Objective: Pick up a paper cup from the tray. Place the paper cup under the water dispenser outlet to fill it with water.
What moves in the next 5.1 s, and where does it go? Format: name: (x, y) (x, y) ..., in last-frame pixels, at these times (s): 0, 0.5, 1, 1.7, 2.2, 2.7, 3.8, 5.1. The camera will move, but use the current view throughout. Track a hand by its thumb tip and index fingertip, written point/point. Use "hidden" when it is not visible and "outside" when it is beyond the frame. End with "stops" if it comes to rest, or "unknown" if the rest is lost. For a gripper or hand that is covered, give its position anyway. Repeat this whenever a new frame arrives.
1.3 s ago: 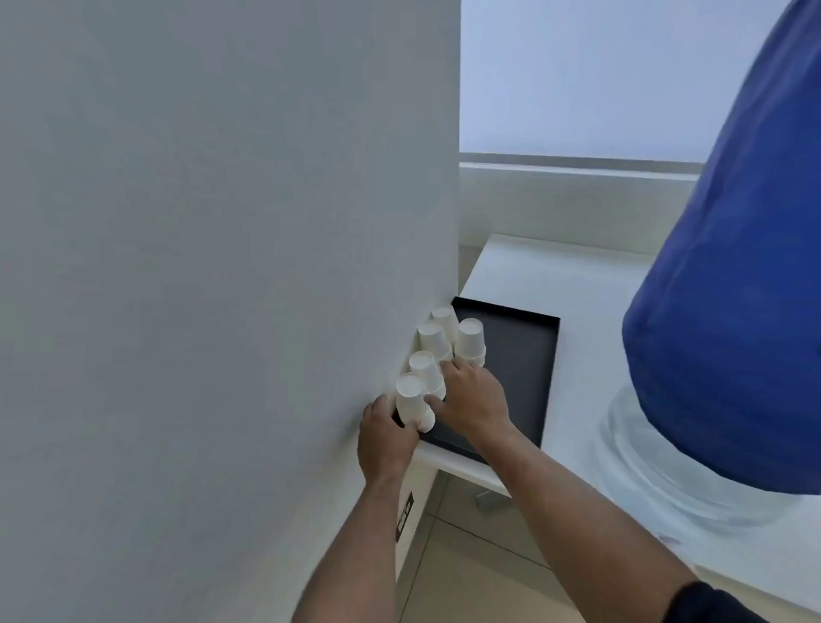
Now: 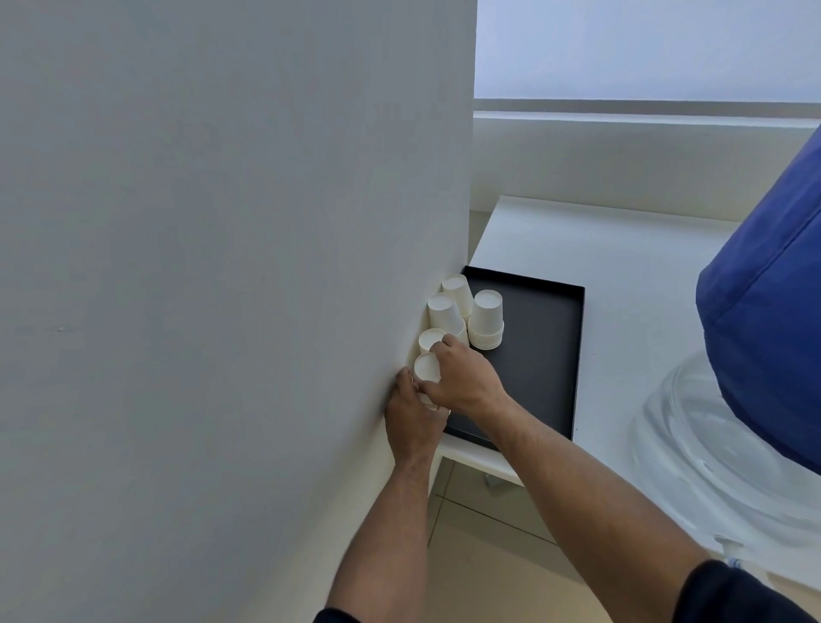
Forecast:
white paper cup: (428, 374) (423, 375) (420, 382) (420, 372) (465, 344) (541, 403) outside (748, 592)
left hand: (443, 400)/(418, 380) (448, 400)/(417, 386) (439, 403)/(414, 385) (448, 406)/(412, 390) (460, 372)/(417, 357) (562, 403)/(518, 367) (757, 587)/(736, 548) (773, 612)/(758, 563)
right hand: (414, 379)/(437, 360) (410, 378)/(433, 363) (429, 382)/(425, 379) (422, 360)/(425, 356) (496, 340)/(493, 349) (541, 442)/(560, 420) outside (726, 601)/(741, 590)

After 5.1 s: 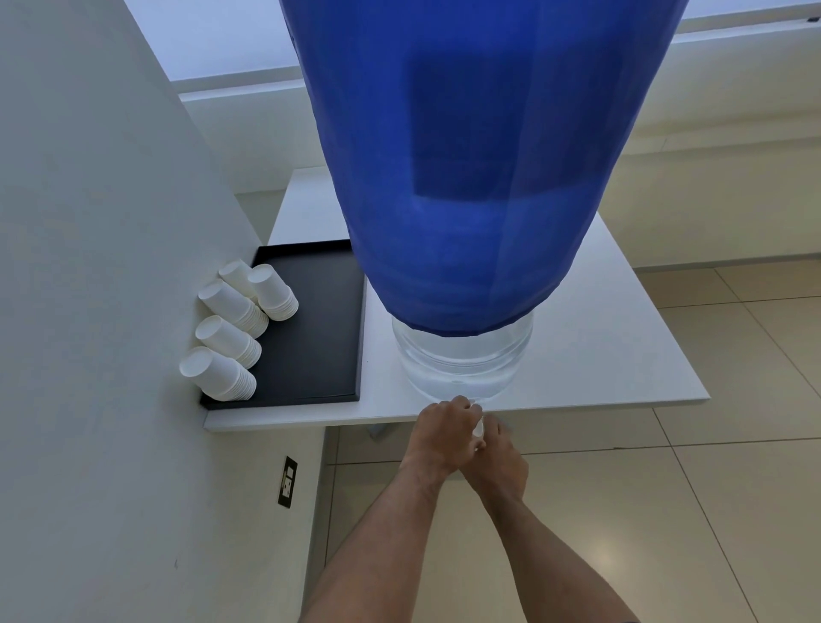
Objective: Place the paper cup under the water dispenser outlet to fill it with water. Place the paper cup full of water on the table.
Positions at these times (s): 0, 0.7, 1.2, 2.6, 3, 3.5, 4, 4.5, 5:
white paper cup: (481, 429) (479, 433) (474, 433) (477, 430) (479, 431) (476, 435) (500, 458) (585, 434) (608, 364)
left hand: (481, 435)/(474, 406) (470, 421)/(468, 414) (465, 409)/(465, 408) (457, 423)/(466, 412) (464, 440)/(472, 414) (473, 453)/(462, 423) (500, 478)/(491, 459) (596, 454)/(587, 449) (621, 380)/(608, 371)
right hand: (470, 442)/(482, 430) (456, 436)/(474, 427) (456, 440)/(474, 428) (455, 435)/(477, 423) (460, 435)/(475, 425) (465, 441)/(476, 424) (489, 468)/(507, 451) (571, 443)/(592, 421) (593, 373)/(614, 358)

